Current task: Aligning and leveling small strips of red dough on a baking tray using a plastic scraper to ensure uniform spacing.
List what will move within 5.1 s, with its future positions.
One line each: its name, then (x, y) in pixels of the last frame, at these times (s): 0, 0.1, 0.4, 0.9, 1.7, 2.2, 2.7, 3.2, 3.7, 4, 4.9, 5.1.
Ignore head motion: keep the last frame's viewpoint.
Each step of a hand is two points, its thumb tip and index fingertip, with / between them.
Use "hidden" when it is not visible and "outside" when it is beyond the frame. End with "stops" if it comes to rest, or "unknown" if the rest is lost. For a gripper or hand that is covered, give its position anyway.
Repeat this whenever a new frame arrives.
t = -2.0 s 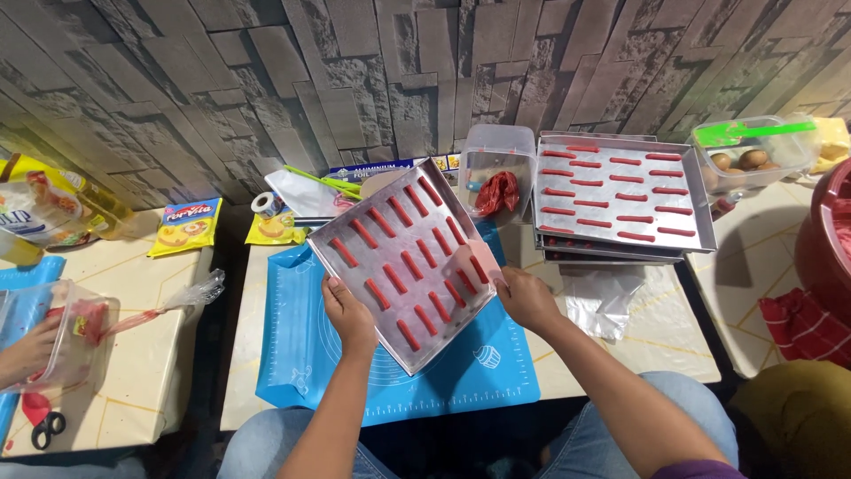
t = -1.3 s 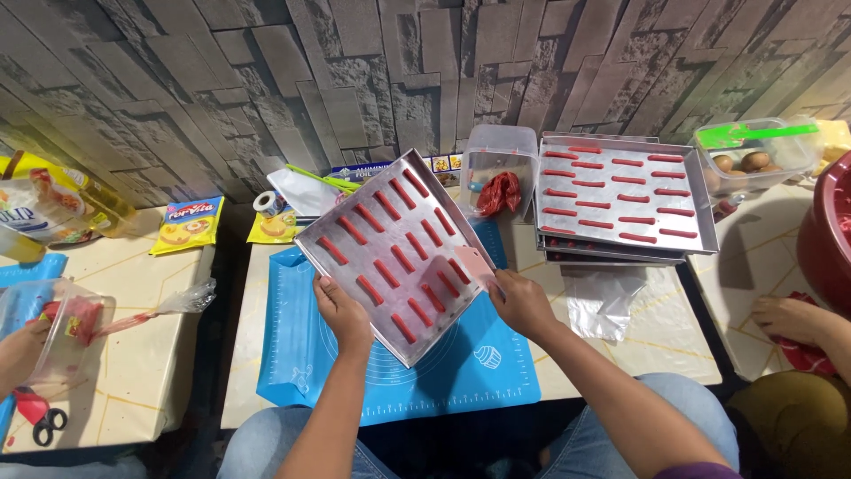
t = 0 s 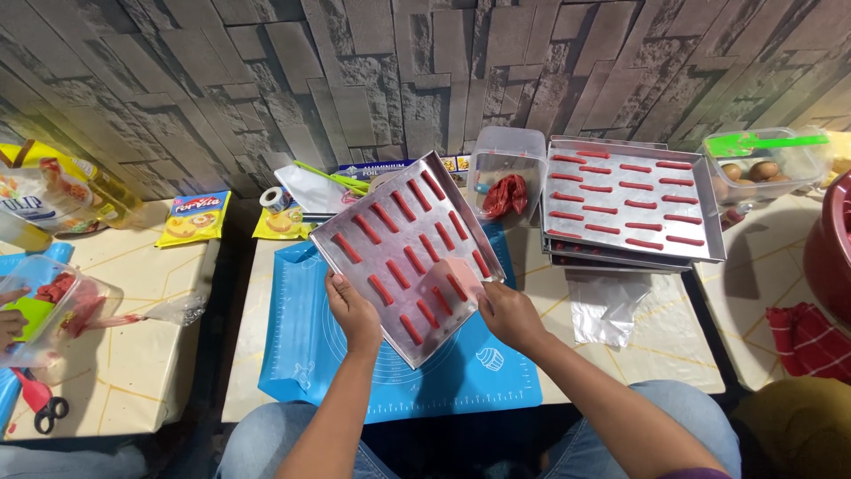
pink plastic dough scraper: (456, 279) (453, 280) (451, 280) (443, 288) (436, 293) (426, 308) (427, 305) (423, 310) (421, 322) (421, 321) (420, 327) (417, 337)
left hand: (330, 273)/(339, 260) (330, 271)/(338, 260) (332, 271)/(340, 259) (334, 275)/(340, 262) (338, 274)/(345, 263) (341, 275)/(350, 263) (340, 275)/(346, 263) (341, 274)/(348, 261) (344, 278)/(351, 262) (345, 279)/(351, 264) (350, 283)/(355, 267) (352, 282)/(357, 266)
right hand: (475, 297)/(479, 292) (473, 297)/(476, 291) (473, 297)/(475, 291) (466, 306)/(468, 300) (460, 309)/(461, 305) (442, 325)/(451, 331) (445, 317)/(451, 320) (439, 327)/(443, 323) (430, 344)/(437, 338) (431, 343)/(436, 338) (435, 349)/(439, 343) (430, 357)/(432, 351)

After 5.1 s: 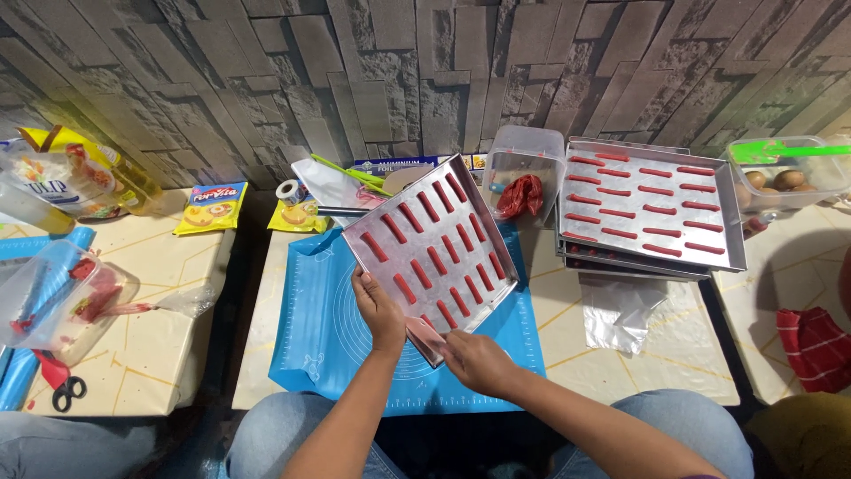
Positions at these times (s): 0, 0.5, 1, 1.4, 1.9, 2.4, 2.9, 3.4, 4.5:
metal baking tray with red dough strips: (432, 257) (441, 269) (469, 293) (470, 294) (472, 296) (481, 299) (485, 301) (477, 299) (432, 257)
pink plastic dough scraper: (427, 335) (553, 240) (516, 272) (517, 266) (511, 271) (538, 245) (536, 246) (568, 222) (529, 307)
left hand: (365, 277)/(370, 262) (358, 272)/(366, 260) (389, 269)/(400, 256) (389, 271)/(399, 256) (395, 273)/(408, 256) (402, 279)/(417, 262) (403, 282)/(418, 262) (400, 277)/(413, 264) (341, 264)/(348, 255)
right hand: (439, 356)/(441, 350) (560, 256)/(559, 259) (560, 268)/(541, 267) (561, 266)/(541, 262) (553, 270)/(533, 266) (583, 254)/(562, 247) (580, 254)/(556, 244) (593, 241)/(586, 239) (527, 263)/(527, 268)

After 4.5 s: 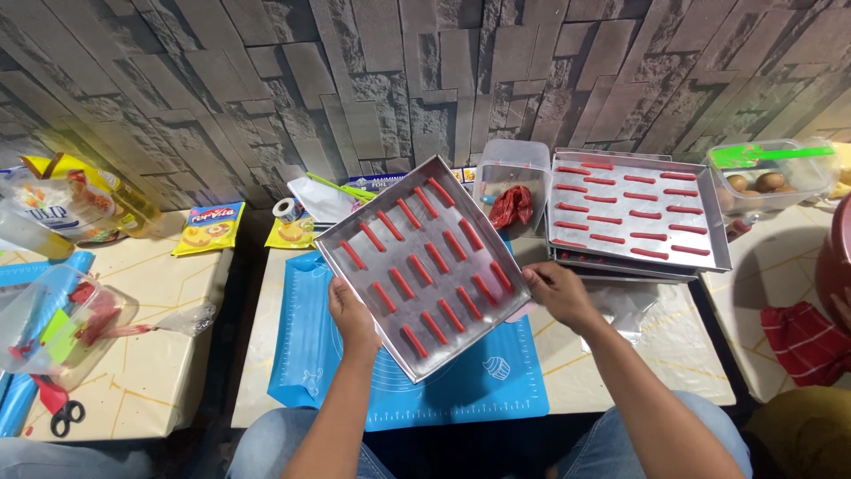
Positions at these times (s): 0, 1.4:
metal baking tray with red dough strips: (424, 267) (484, 307)
left hand: (335, 278)/(342, 269) (396, 303)/(390, 292)
right hand: (516, 269)/(516, 275) (568, 304)/(553, 311)

